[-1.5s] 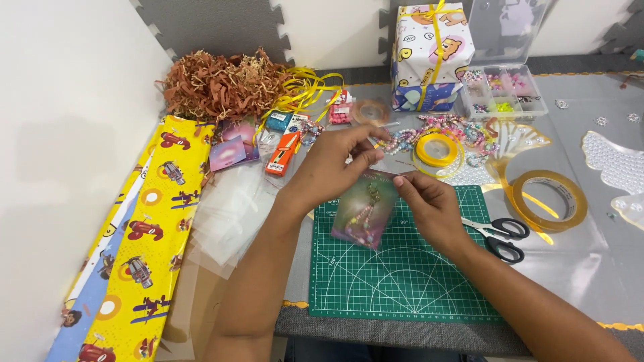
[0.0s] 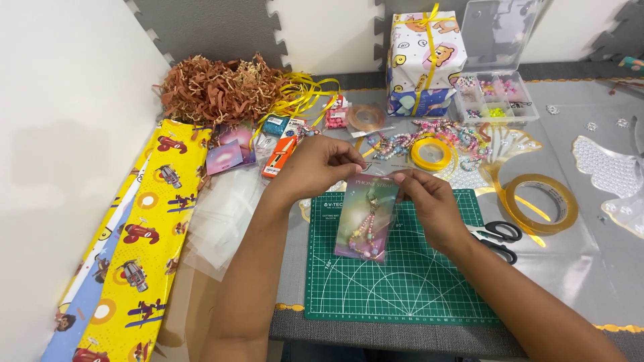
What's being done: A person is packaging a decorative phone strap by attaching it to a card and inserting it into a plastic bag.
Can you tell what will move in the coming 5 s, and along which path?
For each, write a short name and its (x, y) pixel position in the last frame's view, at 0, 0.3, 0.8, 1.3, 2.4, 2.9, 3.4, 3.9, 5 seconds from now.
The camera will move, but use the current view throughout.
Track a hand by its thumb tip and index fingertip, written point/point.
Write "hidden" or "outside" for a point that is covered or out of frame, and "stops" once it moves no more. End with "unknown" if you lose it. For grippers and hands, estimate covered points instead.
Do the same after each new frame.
clear bag with beaded phone strap on card: (365, 217) (363, 216) (357, 227) (346, 227) (338, 228) (349, 165) (284, 193) (297, 183) (295, 185)
left hand: (357, 169)/(364, 166) (353, 168)/(359, 160) (343, 193)/(340, 177) (326, 193)/(328, 190) (328, 188)/(329, 185) (102, 234)/(77, 223) outside (149, 276)/(113, 267) (112, 259)/(100, 253)
right hand: (396, 174)/(386, 180) (383, 185)/(378, 180) (376, 195)/(371, 183) (363, 186)/(358, 183) (349, 194)/(344, 198) (366, 145)/(361, 132) (276, 216)/(271, 213) (289, 209)/(282, 202) (285, 216)/(280, 200)

